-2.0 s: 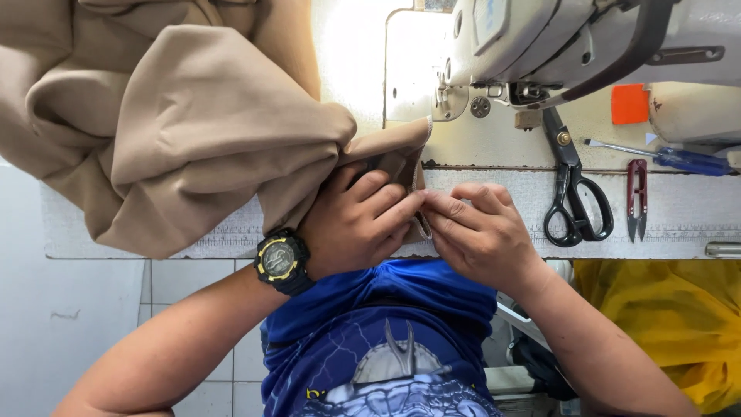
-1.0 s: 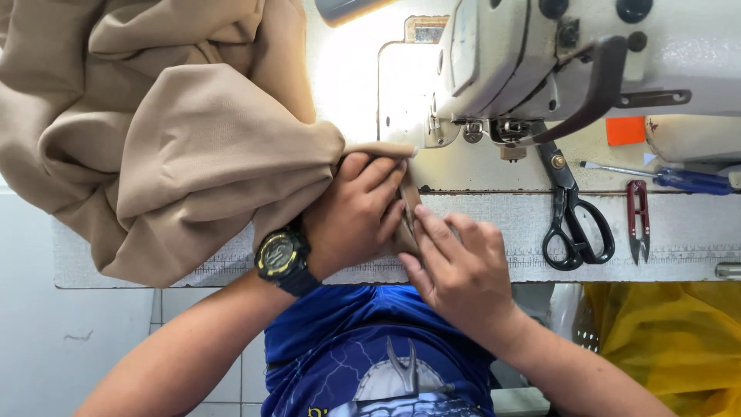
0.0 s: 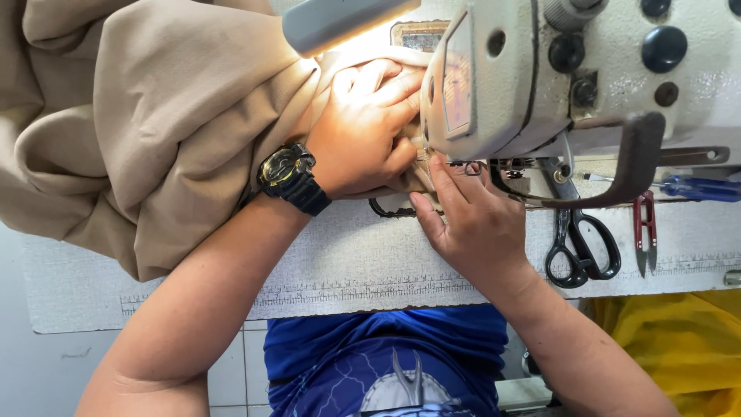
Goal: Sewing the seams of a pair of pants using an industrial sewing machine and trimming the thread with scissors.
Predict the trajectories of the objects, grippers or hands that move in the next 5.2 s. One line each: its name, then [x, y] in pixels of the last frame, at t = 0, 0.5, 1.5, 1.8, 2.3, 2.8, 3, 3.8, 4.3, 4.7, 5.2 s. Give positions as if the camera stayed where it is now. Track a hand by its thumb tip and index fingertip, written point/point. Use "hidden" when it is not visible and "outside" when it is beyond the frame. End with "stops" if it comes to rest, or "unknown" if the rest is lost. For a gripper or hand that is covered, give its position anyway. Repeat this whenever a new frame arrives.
beige pants: [174, 122] [169, 121] [140, 89] [141, 104] [129, 99] [167, 122] [166, 116] [150, 117] [161, 122] [178, 134] [170, 130]
left hand: [409, 145]/[432, 92] [409, 142]/[431, 92] [374, 153]/[380, 140] [412, 258]/[398, 245] [418, 204]/[398, 211] [441, 255]/[431, 245] [437, 258]/[433, 232] [406, 191]/[399, 169] [391, 233]/[391, 232] [427, 251]/[419, 247] [420, 258]/[412, 244]
right hand: [415, 194]/[434, 161] [415, 194]/[433, 161] [429, 192]/[433, 162] [437, 187]/[428, 160] [437, 185]/[434, 157] [435, 230]/[428, 217] [433, 226]/[430, 223] [426, 203]/[431, 201] [431, 203]/[427, 197] [436, 204]/[422, 196] [435, 235]/[432, 238]

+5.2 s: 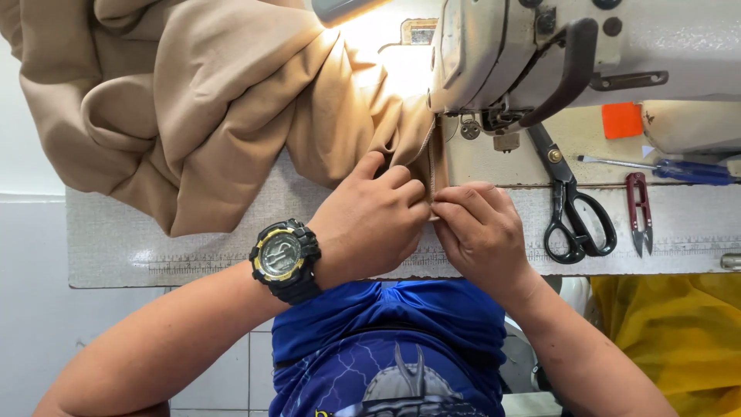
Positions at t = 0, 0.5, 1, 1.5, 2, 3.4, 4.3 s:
beige pants: [208, 98] [205, 95] [191, 100] [199, 94] [208, 96] [203, 103] [212, 102]
left hand: [421, 226]/[414, 213] [404, 241]/[425, 180] [410, 206]/[424, 146] [391, 177]/[384, 193] [423, 216]/[406, 223] [410, 254]/[394, 243] [406, 236]/[408, 215]
right hand: [436, 207]/[433, 209] [428, 213]/[426, 216] [427, 175]/[425, 178] [432, 174]/[428, 170] [423, 206]/[427, 198] [435, 176]/[425, 169] [432, 201]/[446, 185]

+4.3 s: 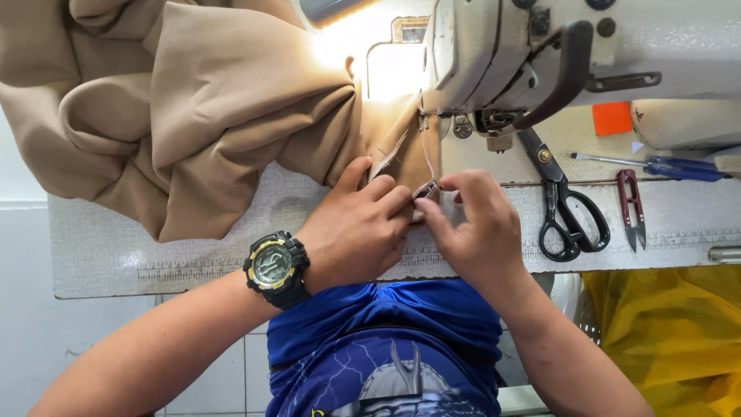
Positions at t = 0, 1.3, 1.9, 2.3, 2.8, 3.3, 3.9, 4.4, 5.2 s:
left hand: [403, 237]/[405, 216] [421, 192]/[410, 192] [424, 186]/[419, 187] [415, 192]/[410, 191] [419, 206]/[420, 195] [416, 213]/[420, 195] [417, 226]/[405, 226] [414, 223]/[412, 212] [409, 226]/[404, 200]
right hand: [429, 201]/[443, 184] [431, 189]/[429, 190] [433, 180]/[439, 186] [435, 186]/[438, 191] [440, 203]/[445, 168] [437, 205]/[434, 190] [431, 209]/[422, 196] [422, 209]/[418, 205] [428, 213]/[419, 212]

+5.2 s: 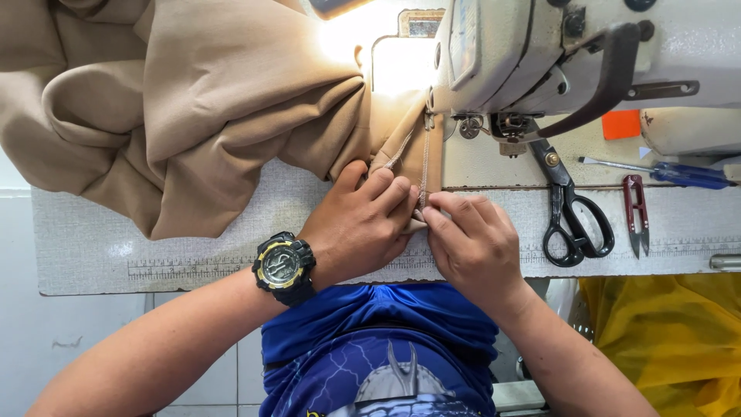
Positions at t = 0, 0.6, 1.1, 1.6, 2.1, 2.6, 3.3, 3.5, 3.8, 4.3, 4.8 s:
beige pants: [195, 102] [195, 99] [191, 99] [164, 89] [189, 96] [192, 92] [184, 90] [167, 80] [193, 96] [187, 96] [183, 99]
left hand: [413, 227]/[408, 201] [414, 222]/[419, 193] [416, 206]/[420, 177] [375, 105]/[373, 135] [434, 225]/[414, 228] [419, 216]/[420, 184] [413, 153]/[391, 145] [364, 103]/[408, 99] [415, 234]/[383, 243] [400, 218]/[410, 175] [408, 232]/[427, 193]
right hand: [432, 215]/[424, 213] [430, 218]/[427, 218] [426, 203]/[425, 201] [426, 176]/[430, 175] [435, 186]/[427, 184] [433, 201]/[432, 208] [436, 178]/[433, 176] [433, 172]/[435, 175] [432, 174]/[429, 166] [433, 220]/[428, 218] [435, 217]/[428, 216]

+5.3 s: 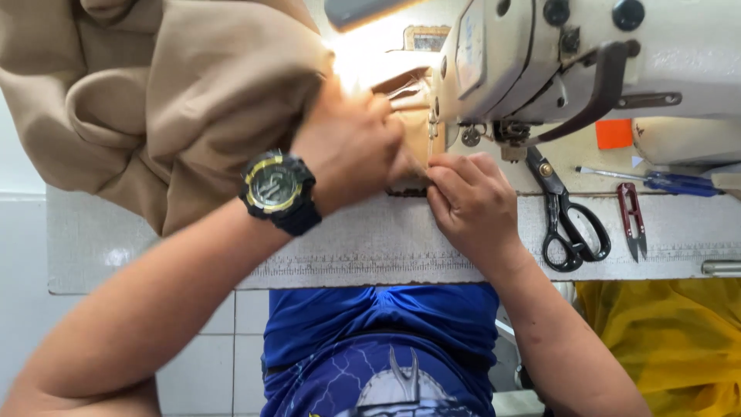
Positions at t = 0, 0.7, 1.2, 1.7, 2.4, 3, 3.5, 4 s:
beige pants: [179, 93] [200, 101] [194, 100] [192, 102] [206, 110] [199, 106] stops
left hand: [410, 144]/[384, 142] [409, 233]/[421, 201] [413, 208]/[422, 180] [414, 233]/[405, 229] [415, 223]/[436, 177] [423, 196]/[436, 152] [423, 195]/[438, 143] [419, 185]/[433, 146]
right hand: [433, 181]/[429, 180] [433, 230]/[429, 224] [430, 201]/[429, 203] [434, 187]/[425, 170] [437, 211]/[436, 206] [443, 180]/[443, 182] [449, 175]/[447, 176] [699, 182]/[727, 184]

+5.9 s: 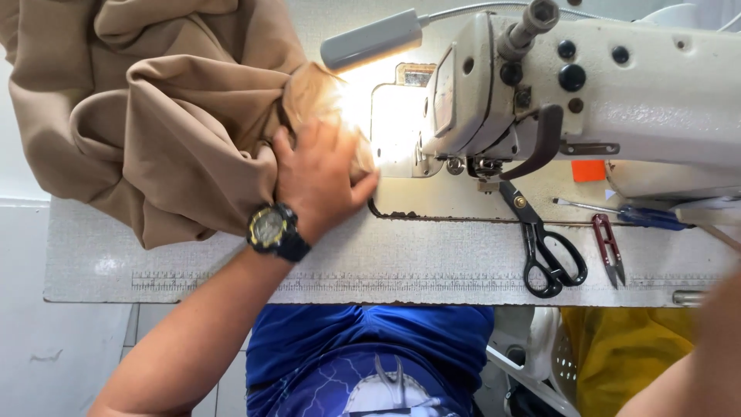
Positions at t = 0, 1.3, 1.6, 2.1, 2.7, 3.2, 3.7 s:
beige pants: [179, 116] [179, 170] [178, 173] [177, 173] [184, 164] stops
black tailor's scissors: [537, 234] [452, 316] [451, 320] [443, 314] [454, 325] [444, 320] [431, 309]
left hand: [377, 182]/[352, 136] [377, 314]/[374, 266] [373, 311]/[374, 267] [372, 311]/[375, 264] [307, 213]/[331, 216] [300, 222]/[312, 218] [293, 229]/[301, 228]

